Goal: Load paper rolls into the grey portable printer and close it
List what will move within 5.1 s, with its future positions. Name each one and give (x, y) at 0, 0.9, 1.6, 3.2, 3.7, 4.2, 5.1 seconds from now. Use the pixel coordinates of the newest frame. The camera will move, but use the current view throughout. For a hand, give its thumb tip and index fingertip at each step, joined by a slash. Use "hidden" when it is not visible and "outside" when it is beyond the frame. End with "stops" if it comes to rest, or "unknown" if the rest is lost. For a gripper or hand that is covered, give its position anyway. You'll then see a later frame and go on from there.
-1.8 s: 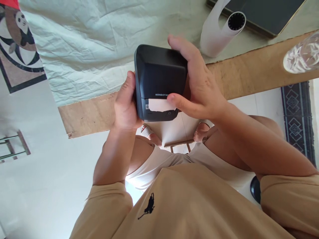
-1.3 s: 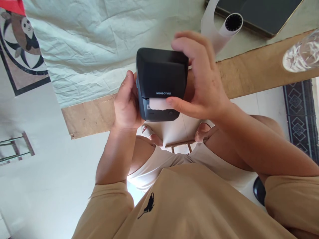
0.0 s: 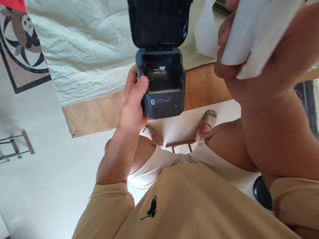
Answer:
white paper roll with wide black core: (229, 31) (229, 31) hidden hidden (161, 77) (163, 85) hidden
left hand: (140, 69)/(153, 66) (144, 69)/(152, 67) (143, 73)/(149, 65) (144, 77)/(150, 65) (145, 79)/(153, 71) (160, 97)/(154, 71) (146, 87)/(152, 70)

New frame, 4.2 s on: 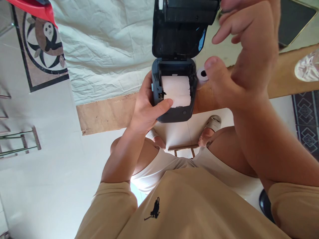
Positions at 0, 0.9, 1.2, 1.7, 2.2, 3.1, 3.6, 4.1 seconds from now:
left hand: (172, 99)/(167, 76) (160, 90)/(165, 75) (153, 84)/(166, 74) (147, 70)/(167, 69) (147, 73)/(164, 82) (151, 76)/(160, 89) (145, 71)/(165, 76) (153, 73)/(165, 72)
right hand: (210, 65)/(206, 54) (176, 95)/(181, 65) (178, 91)/(181, 67) (181, 87)/(181, 65) (180, 93)/(178, 66) (178, 100)/(178, 63) (178, 97)/(180, 64) (201, 75)/(213, 79)

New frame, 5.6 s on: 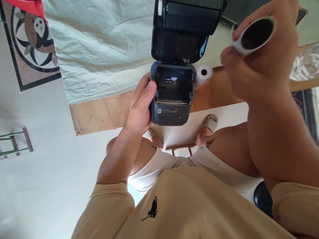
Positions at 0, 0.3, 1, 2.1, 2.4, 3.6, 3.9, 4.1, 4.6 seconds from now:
white paper roll with narrow core: (202, 74) (202, 74) (203, 73) (207, 79) (208, 77) (207, 76) (204, 78) (205, 78) (216, 76)
white paper roll with wide black core: (253, 36) (241, 42) (232, 42) stops
right hand: (225, 51)/(231, 39) (220, 62)/(233, 35) (198, 88)/(195, 67) (199, 83)/(199, 76) (201, 86)/(198, 71) (206, 87)/(201, 71) (197, 89)/(195, 76) (194, 90)/(195, 77) (205, 84)/(200, 63)

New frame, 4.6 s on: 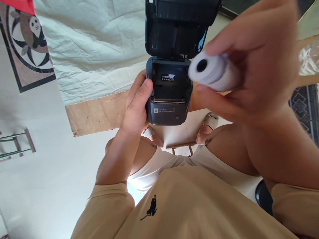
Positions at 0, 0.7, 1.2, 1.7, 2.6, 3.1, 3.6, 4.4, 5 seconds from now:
white paper roll with narrow core: (214, 72) (173, 79) (171, 81) (169, 93) (171, 95) hidden hidden hidden hidden
left hand: (140, 78)/(161, 71) (145, 88)/(161, 73) (143, 90)/(160, 82) (151, 100)/(156, 63) (168, 115)/(153, 54) (163, 110)/(149, 59) (159, 106)/(150, 60) (162, 104)/(152, 60) (157, 102)/(151, 59)
right hand: (203, 81)/(197, 58) (182, 78)/(172, 79) (179, 80)/(178, 84) (178, 100)/(179, 105) (200, 76)/(208, 64) (173, 95)/(172, 68) (172, 89)/(172, 66) (171, 90)/(173, 66) (171, 91)/(174, 69)

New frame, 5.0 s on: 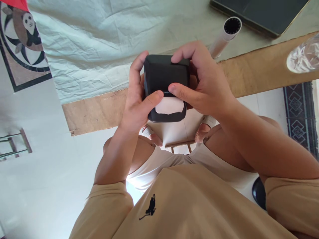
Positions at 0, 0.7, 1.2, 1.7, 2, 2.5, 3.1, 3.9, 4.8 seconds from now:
grey portable printer: (166, 88) (165, 82) (162, 84) (160, 84) (161, 84) (164, 84) (164, 83) (170, 90) (161, 81)
white paper roll with narrow core: hidden hidden hidden hidden hidden hidden (166, 83) (172, 90) hidden
left hand: (154, 100)/(148, 56) (137, 86)/(153, 51) (132, 74)/(153, 66) unknown
right hand: (168, 88)/(172, 66) (173, 86)/(167, 55) (172, 93)/(162, 53) (167, 107)/(157, 57) (165, 103)/(160, 56) (169, 97)/(168, 55) (205, 55)/(197, 59) (179, 92)/(177, 81) unknown

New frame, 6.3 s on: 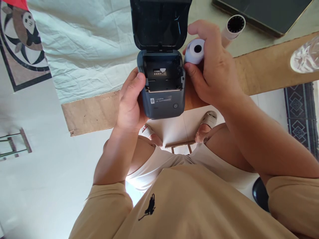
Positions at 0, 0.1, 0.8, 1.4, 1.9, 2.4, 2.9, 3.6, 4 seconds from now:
white paper roll with wide black core: (232, 30) (232, 30) (232, 30) (227, 37) (228, 31) (225, 33) (226, 32) (223, 39) (223, 43)
left hand: (139, 68)/(152, 75) (139, 68)/(152, 75) (139, 69)/(153, 68) (140, 68)/(154, 72) (139, 69)/(154, 71) (137, 69)/(155, 68) (138, 68)/(156, 70) (137, 68)/(154, 70) (137, 67)/(156, 68)
right hand: (192, 72)/(184, 37) (191, 72)/(184, 34) (209, 60)/(205, 34) (218, 56)/(215, 22) (226, 59)/(220, 13) (225, 59)/(215, 15) (224, 58)/(217, 24) (213, 55)/(211, 33) (207, 56)/(214, 29)

